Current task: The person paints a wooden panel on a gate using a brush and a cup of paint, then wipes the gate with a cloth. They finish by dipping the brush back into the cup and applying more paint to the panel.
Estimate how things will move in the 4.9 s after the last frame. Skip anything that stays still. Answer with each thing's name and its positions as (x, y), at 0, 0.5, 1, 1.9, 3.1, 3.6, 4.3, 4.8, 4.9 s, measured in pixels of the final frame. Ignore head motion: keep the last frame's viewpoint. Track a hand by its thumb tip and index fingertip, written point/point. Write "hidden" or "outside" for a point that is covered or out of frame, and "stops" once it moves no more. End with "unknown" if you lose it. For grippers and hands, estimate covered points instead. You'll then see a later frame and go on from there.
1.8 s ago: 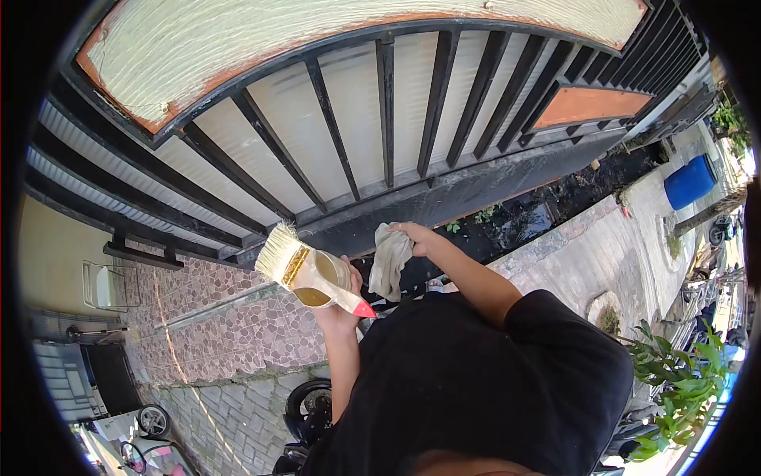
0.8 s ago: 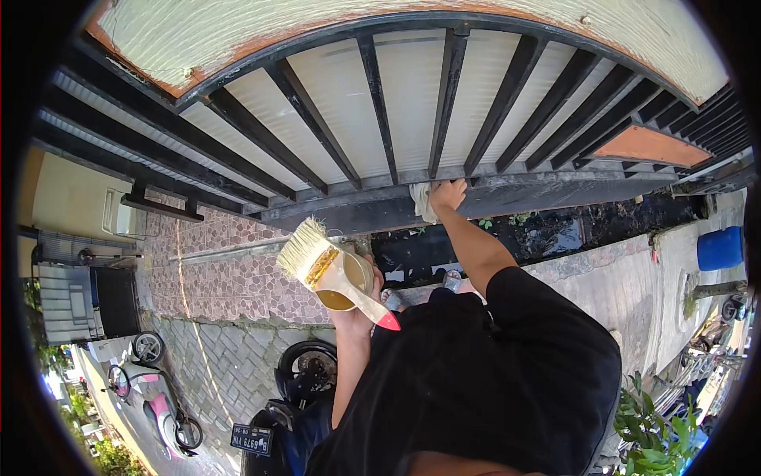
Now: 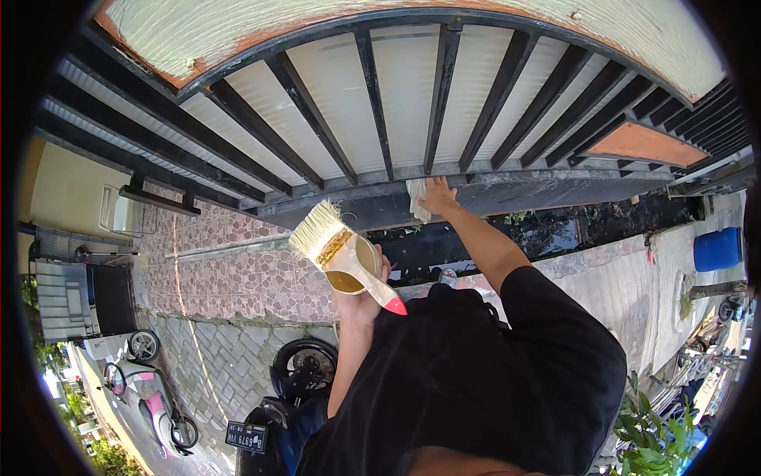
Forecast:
paintbrush with red-tipped handle: (342, 253) (364, 244) (361, 250) (394, 228) (707, 78) (666, 31) outside (700, 63) (689, 47)
cream plastic paint cup: (356, 269) (371, 259) (369, 263) (392, 242) (460, 236) (480, 232) (459, 238) (427, 248) (422, 250)
left hand: (338, 260)/(359, 245) (352, 251)/(375, 238) (349, 255)/(372, 241) (368, 226)/(399, 219) (443, 223)/(476, 227) (468, 218)/(496, 219) (439, 224)/(474, 226) (396, 239)/(429, 233) (389, 242)/(423, 234)
right hand: (420, 204)/(427, 176) (435, 217)/(425, 182) (425, 212)/(418, 177) (428, 284)/(391, 273) (704, 75)/(709, 76) (680, 41)/(666, 30) outside unknown

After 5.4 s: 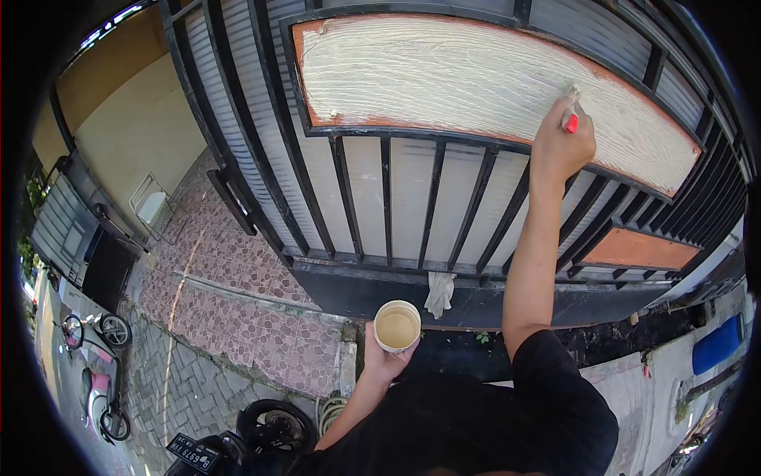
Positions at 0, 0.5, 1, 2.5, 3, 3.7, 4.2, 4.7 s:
paintbrush with red-tipped handle: (572, 107) (334, 56) (598, 112) (646, 132) (623, 155) (674, 171) (672, 155) (638, 140)
cream plastic paint cup: (397, 326) (382, 334) (389, 329) (467, 324) (470, 323) (465, 324) (479, 322) (482, 322)
left hand: (376, 320)/(398, 313) (365, 327)/(385, 321) (372, 321)/(397, 317) (459, 314)/(482, 312) (464, 313)/(488, 312) (457, 314)/(479, 314) (468, 312)/(492, 314) (473, 310)/(496, 313)
right hand: (567, 94)/(563, 110) (320, 56)/(344, 69) (597, 96)/(584, 119) (645, 125)/(639, 137) (619, 155)/(624, 150) (672, 161)/(667, 171) (674, 148)/(667, 164) (637, 139)/(631, 131)

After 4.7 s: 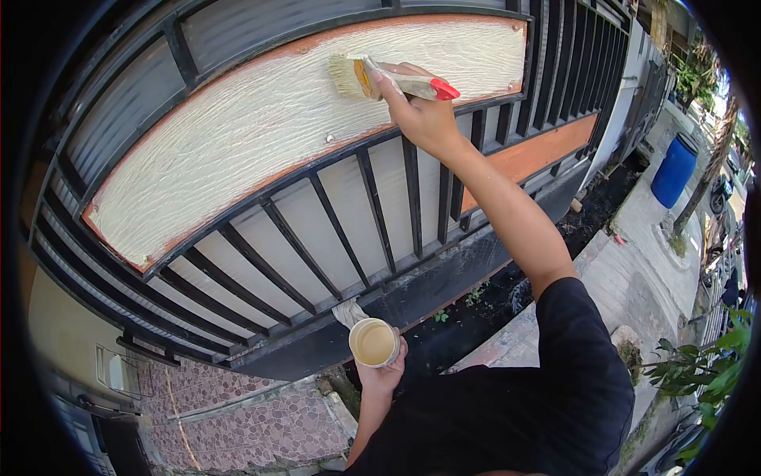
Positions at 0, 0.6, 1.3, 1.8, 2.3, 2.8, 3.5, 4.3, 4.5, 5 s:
paintbrush with red-tipped handle: (383, 80) (346, 114) (199, 227) (219, 200) (160, 192) (102, 250) (313, 127) (407, 228) (461, 293) (515, 274)
cream plastic paint cup: (375, 343) (371, 349) (340, 368) (307, 377) (306, 372) (300, 379) (302, 385) (348, 371) (376, 362) (437, 355)
left hand: (360, 337)/(382, 328) (350, 348)/(367, 336) (319, 367)/(332, 354) (291, 376)/(302, 365) (287, 372)/(302, 361) (282, 380)/(295, 367) (286, 384)/(302, 371) (323, 372)/(340, 358) (356, 358)/(374, 345) (425, 343)/(444, 326)
right hand: (375, 81)/(372, 76) (337, 118)/(344, 97) (182, 236)/(180, 220) (212, 201)/(215, 188) (152, 197)/(157, 190) (97, 254)/(110, 250) (295, 118)/(307, 118) (419, 215)/(414, 225) (467, 284)/(464, 292) (518, 269)/(514, 274)

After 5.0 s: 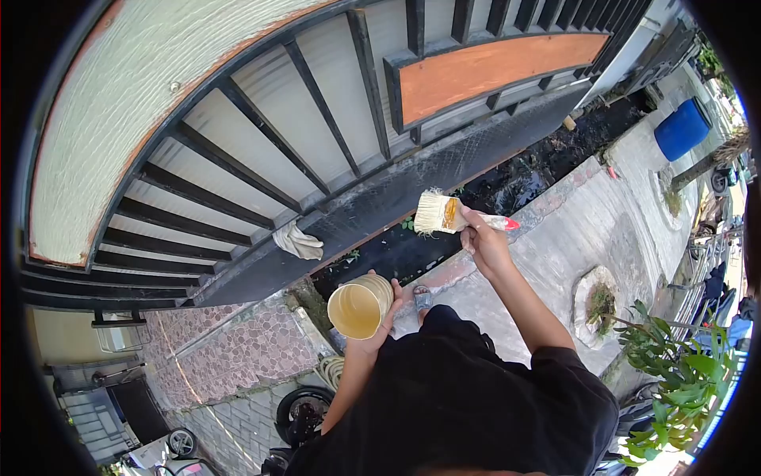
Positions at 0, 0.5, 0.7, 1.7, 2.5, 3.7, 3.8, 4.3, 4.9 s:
paintbrush with red-tipped handle: (461, 217) (459, 261) (451, 275) (490, 335) (580, 244) (613, 317) (611, 323) (595, 338) (590, 313)
cream plastic paint cup: (359, 307) (369, 320) (371, 342) (417, 369) (500, 288) (542, 297) (539, 299) (542, 313) (545, 303)
left hand: (347, 290)/(368, 273) (362, 313)/(384, 299) (356, 337)/(380, 322) (388, 376)/(415, 360) (474, 291)/(495, 271) (517, 295)/(537, 282) (514, 298)/(534, 284) (517, 305)/(538, 295) (519, 291)/(538, 281)
right hand: (466, 211)/(461, 216) (464, 256)/(460, 261) (457, 269)/(453, 273) (497, 331)/(494, 335) (586, 244)/(578, 239) (614, 318)/(617, 304) (612, 324)/(614, 312) (589, 346)/(593, 330) (587, 321)/(592, 309)

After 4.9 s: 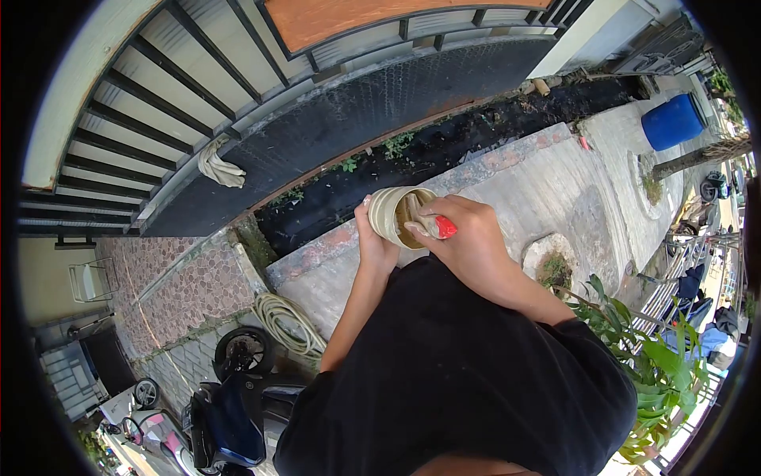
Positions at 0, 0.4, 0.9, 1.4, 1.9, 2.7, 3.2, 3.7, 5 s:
paintbrush with red-tipped handle: (424, 219) (482, 160) (530, 122) (522, 122) (534, 120) (508, 110) (505, 101) (490, 112) (485, 112)
cream plastic paint cup: (402, 218) (448, 173) (485, 146) (476, 143) (468, 149) (462, 145) (458, 135) (453, 130) (442, 131)
left hand: (363, 197)/(392, 190) (413, 152)/(441, 147) (452, 124)/(479, 120) (443, 120)/(463, 113) (434, 130)/(458, 123) (425, 128)/(450, 121) (419, 122)/(443, 114) (415, 121)/(440, 111) (407, 125)/(432, 114)
right hand: (419, 229)/(427, 214) (477, 171)/(480, 155) (528, 129)/(532, 121) (522, 127)/(529, 122) (533, 119)/(535, 115) (522, 98)/(519, 105) (518, 98)/(512, 97) (506, 137)/(494, 115) (497, 131)/(488, 110)

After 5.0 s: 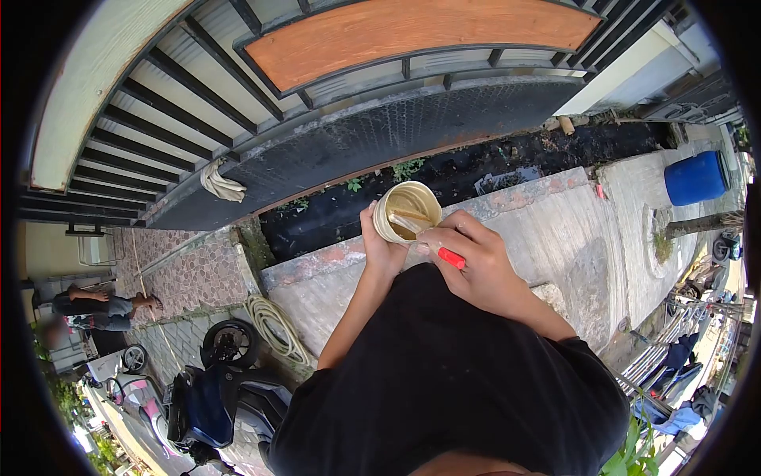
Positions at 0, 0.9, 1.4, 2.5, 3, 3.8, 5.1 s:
paintbrush with red-tipped handle: (422, 234) (425, 232) (434, 226) (460, 209) (469, 209) (478, 213) (438, 167)
cream plastic paint cup: (407, 213) (406, 213) (413, 211) (418, 214) (426, 216) (428, 214) (401, 186)
left hand: (371, 203)/(399, 193) (369, 204)/(400, 193) (377, 202)/(407, 193) (379, 199)/(407, 191) (388, 201)/(415, 193) (390, 191)/(413, 189) (368, 178)/(393, 171)
right hand: (434, 254)/(423, 237) (437, 251)/(426, 235) (442, 244)/(438, 231) (462, 204)/(465, 204) (469, 198)/(471, 203) (470, 221)/(484, 209) (430, 174)/(430, 161)

